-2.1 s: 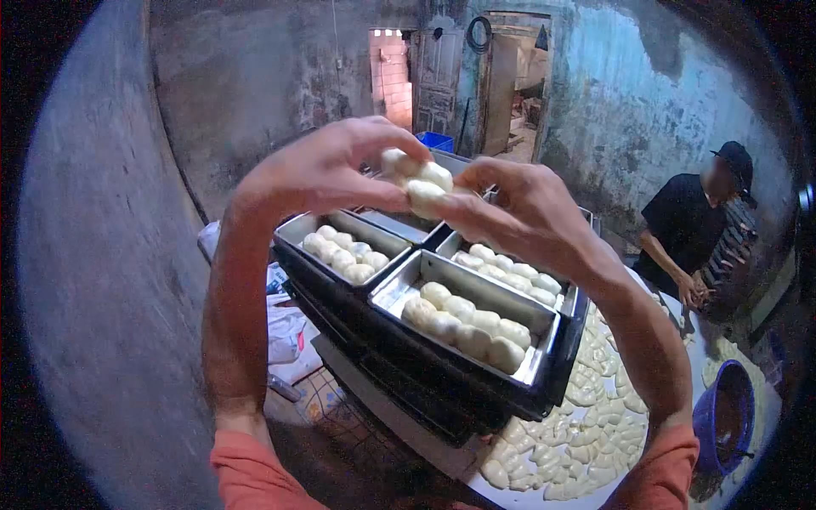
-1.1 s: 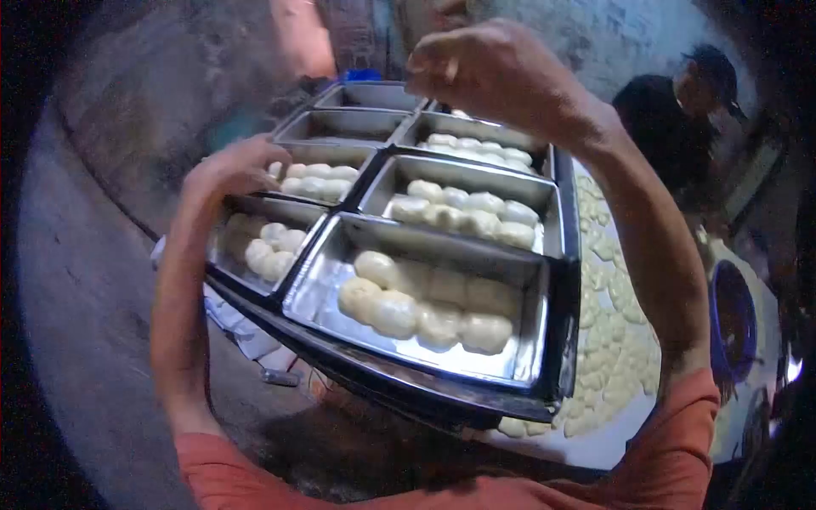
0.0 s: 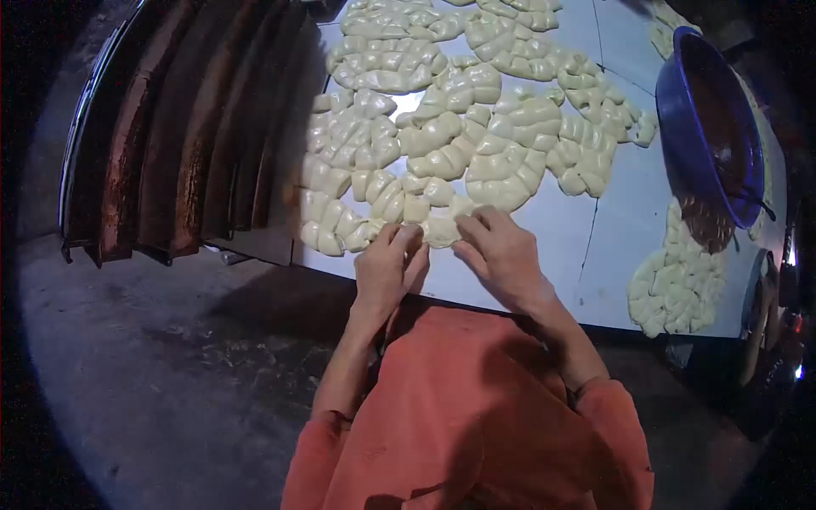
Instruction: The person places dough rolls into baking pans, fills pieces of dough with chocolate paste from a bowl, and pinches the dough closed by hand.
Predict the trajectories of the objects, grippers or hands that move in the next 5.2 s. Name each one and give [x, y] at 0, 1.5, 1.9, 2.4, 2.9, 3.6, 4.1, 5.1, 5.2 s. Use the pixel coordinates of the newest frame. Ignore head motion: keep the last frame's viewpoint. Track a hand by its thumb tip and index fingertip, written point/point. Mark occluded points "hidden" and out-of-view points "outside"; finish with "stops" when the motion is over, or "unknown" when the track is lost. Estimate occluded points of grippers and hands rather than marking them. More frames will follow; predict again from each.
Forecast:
piece of dough: [440, 229] [521, 254] [515, 270] [532, 257] [570, 246] [724, 202] [700, 146] [596, 191] [587, 187]
left hand: [426, 245]/[413, 226] [408, 276]/[419, 216] [492, 269]/[505, 250] [523, 282]/[524, 224] [497, 249]/[475, 182] [663, 258]/[654, 193] [612, 231]/[608, 213] [579, 178]/[579, 178] [581, 185]/[579, 179]
right hand: [460, 244]/[463, 220] [515, 249]/[525, 238] [509, 261]/[511, 254] [542, 260]/[536, 235] [566, 250]/[576, 234] [739, 196]/[732, 190] [695, 144]/[691, 144] [590, 203]/[607, 177] [589, 202]/[593, 183]

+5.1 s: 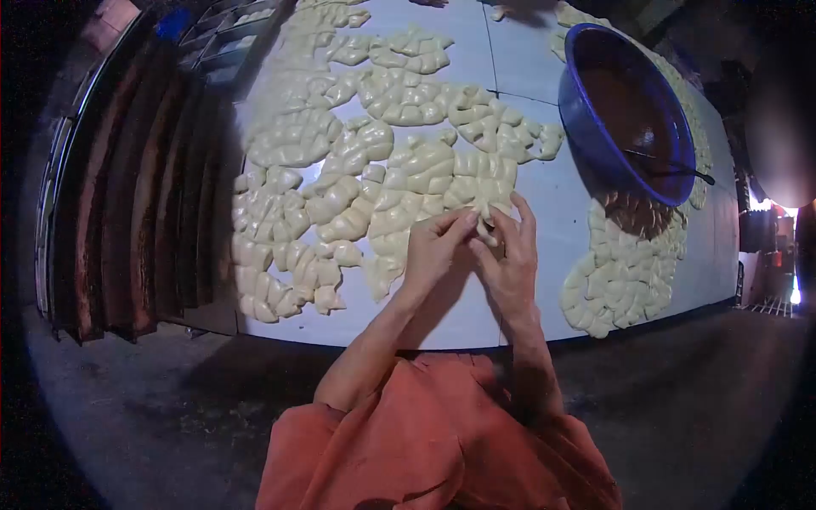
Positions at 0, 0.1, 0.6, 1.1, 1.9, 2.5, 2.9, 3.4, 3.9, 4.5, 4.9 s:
piece of dough: [485, 223] [477, 220] [465, 238] [466, 275] [456, 297] stops
piece of dough: hidden hidden hidden hidden [330, 259] [382, 267] [394, 298] [448, 294] [527, 276] [633, 188] [604, 142]
left hand: [469, 214]/[473, 213] [470, 220]/[472, 214] [462, 245]/[464, 238] [457, 264]/[463, 259] [328, 270]/[319, 243] [379, 278]/[374, 253] [371, 281]/[371, 269] [396, 307]/[378, 251] [516, 279]/[505, 240] [596, 257]/[580, 208] [536, 241]/[527, 221]
right hand: [483, 235]/[493, 206] [483, 234]/[482, 215] [465, 263]/[465, 239] [465, 258]/[471, 257] [342, 261]/[340, 246] [379, 276]/[384, 252] [392, 298]/[393, 290] [462, 293]/[461, 275] [530, 272]/[531, 257] [657, 175]/[648, 168] [600, 145]/[599, 149]

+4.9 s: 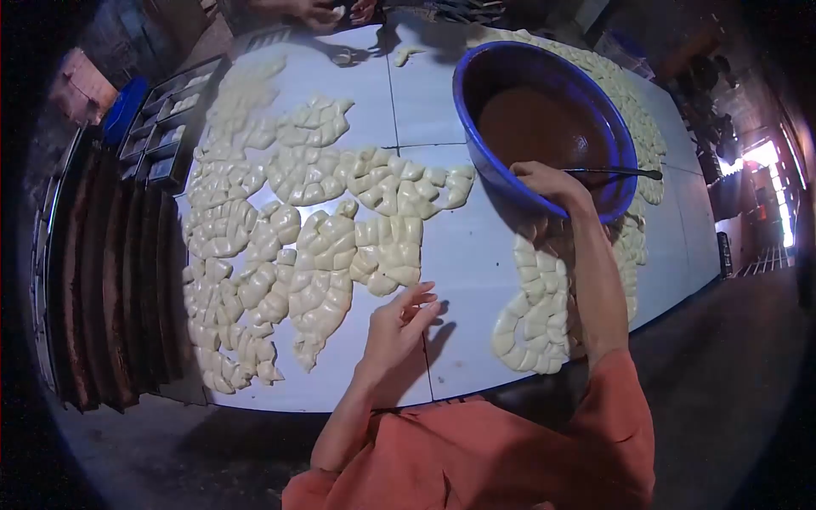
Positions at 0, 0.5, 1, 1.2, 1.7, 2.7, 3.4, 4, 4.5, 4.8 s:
piece of dough: [516, 172] [466, 232] [382, 281] [378, 289] [374, 319] [364, 345] hidden hidden hidden hidden
piece of dough: hidden hidden hidden hidden [262, 377] [262, 377] [261, 375] [266, 372] [311, 378] [340, 354]
left hand: [434, 304]/[428, 282] [434, 235]/[463, 231] [379, 291]/[382, 277] [366, 290]/[370, 275] [365, 318]/[373, 305] [370, 358]/[334, 321] [260, 380]/[252, 369] [271, 364]/[264, 354] [286, 379]/[265, 351] [344, 364]/[340, 343]
right hand: [511, 177]/[512, 180] [486, 190]/[472, 188] [389, 297]/[383, 277] [383, 299]/[379, 291] [372, 325]/[374, 314] [375, 341]/[379, 328] [303, 384]/[304, 365] [269, 357]/[268, 355] [323, 366]/[319, 352] [345, 349]/[345, 337]

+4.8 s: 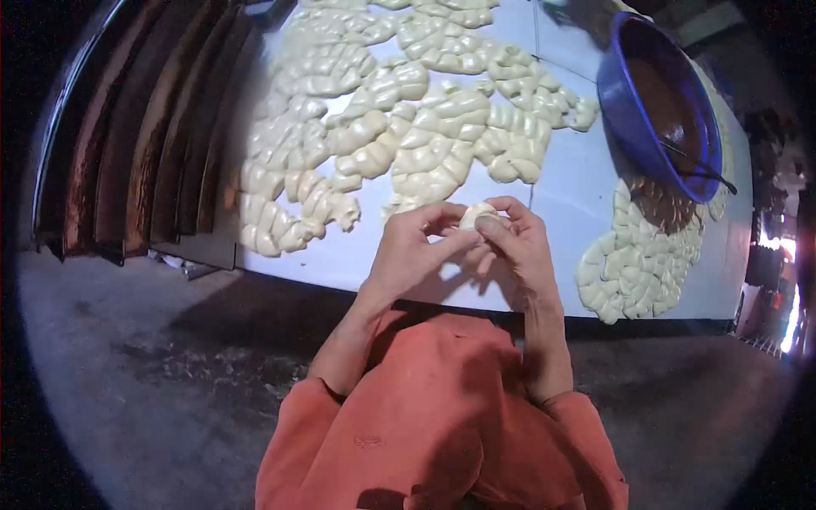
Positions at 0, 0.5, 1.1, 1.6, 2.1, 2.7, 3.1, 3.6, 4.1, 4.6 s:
piece of dough: [449, 272] [449, 272] [449, 272] [449, 272] [449, 272] [449, 272] [449, 272] [465, 270] [482, 268] [477, 271]
piece of dough: [478, 218] [603, 228] [646, 134] [658, 155] [554, 181] [538, 193] [550, 207] [538, 237] [519, 265] [497, 264]
left hand: [473, 233]/[466, 210] [608, 249]/[578, 158] [590, 207]/[585, 191] [620, 160]/[625, 165] [538, 177]/[539, 174] [537, 188]/[534, 180] [551, 211]/[549, 195] [547, 239]/[546, 227] [488, 263]/[490, 214] [477, 275]/[491, 233]
right hand: [483, 215]/[477, 203] [600, 222]/[597, 204] [644, 132]/[642, 132] [674, 132]/[664, 129] [545, 203]/[563, 164] [540, 204]/[539, 191] [540, 228]/[545, 205] [547, 221]/[554, 220] [533, 265]/[532, 257] [513, 265]/[516, 248]

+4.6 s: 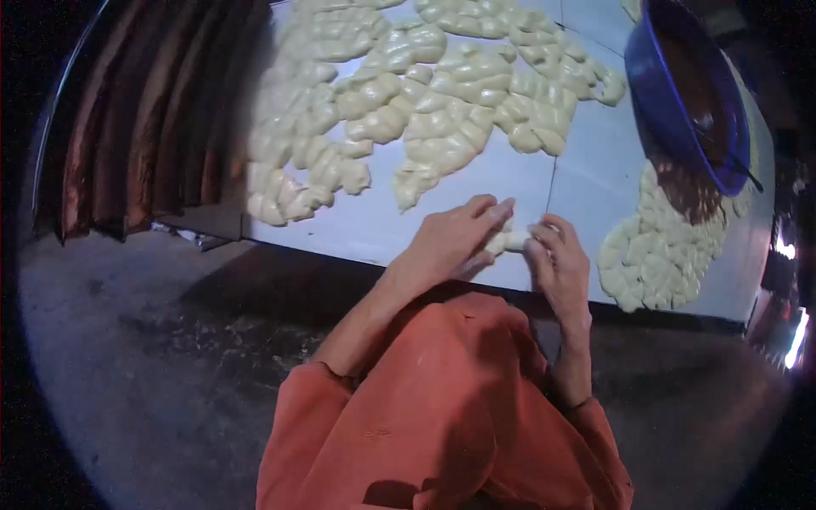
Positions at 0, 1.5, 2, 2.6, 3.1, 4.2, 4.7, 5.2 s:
piece of dough: [504, 226] hidden hidden [487, 223] stops
piece of dough: hidden [455, 173] [576, 187] [713, 144] [691, 118] [570, 149] [583, 170] [557, 203]
left hand: [494, 250]/[510, 206] [394, 194]/[377, 140] [557, 194]/[542, 148] [665, 207]/[659, 151] [608, 196]/[603, 173] [570, 137]/[567, 130] [570, 163]/[575, 158] [553, 186]/[556, 192]
right hand: [532, 241]/[537, 224] [477, 193]/[471, 148] [580, 182]/[589, 175] [727, 139]/[720, 133] [690, 112]/[684, 114] [563, 162]/[564, 150] [568, 176]/[580, 170] [568, 200]/[579, 187]

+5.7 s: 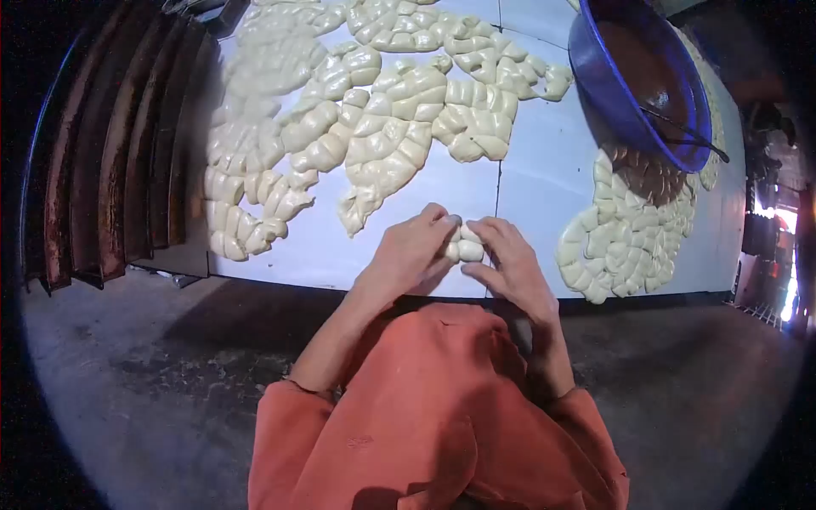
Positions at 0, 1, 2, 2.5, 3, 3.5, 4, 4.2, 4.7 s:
piece of dough: [469, 251] [436, 257] [436, 257] [436, 257] [436, 257] [436, 257] [436, 257] [436, 257] hidden
piece of dough: [468, 233] [441, 240] [441, 240] [441, 240] [441, 240] [441, 240] [441, 240] [441, 240] hidden
piece of dough: hidden [271, 210] [322, 194] [317, 185] [322, 208] [375, 193] [491, 190] [544, 196] [646, 104]
left hand: [447, 254]/[457, 213] [264, 216]/[257, 201] [278, 251]/[265, 241] [317, 194]/[310, 164] [308, 212]/[309, 197] [367, 235]/[340, 165] [492, 198]/[449, 119] [579, 216]/[547, 131] [552, 193]/[550, 164]
right hand: [472, 255]/[475, 222] [279, 215]/[277, 202] [325, 168]/[327, 167] [308, 188]/[306, 174] [320, 221]/[318, 213] [385, 194]/[381, 166] [489, 193]/[503, 167] [563, 187]/[554, 169] [650, 89]/[644, 90]

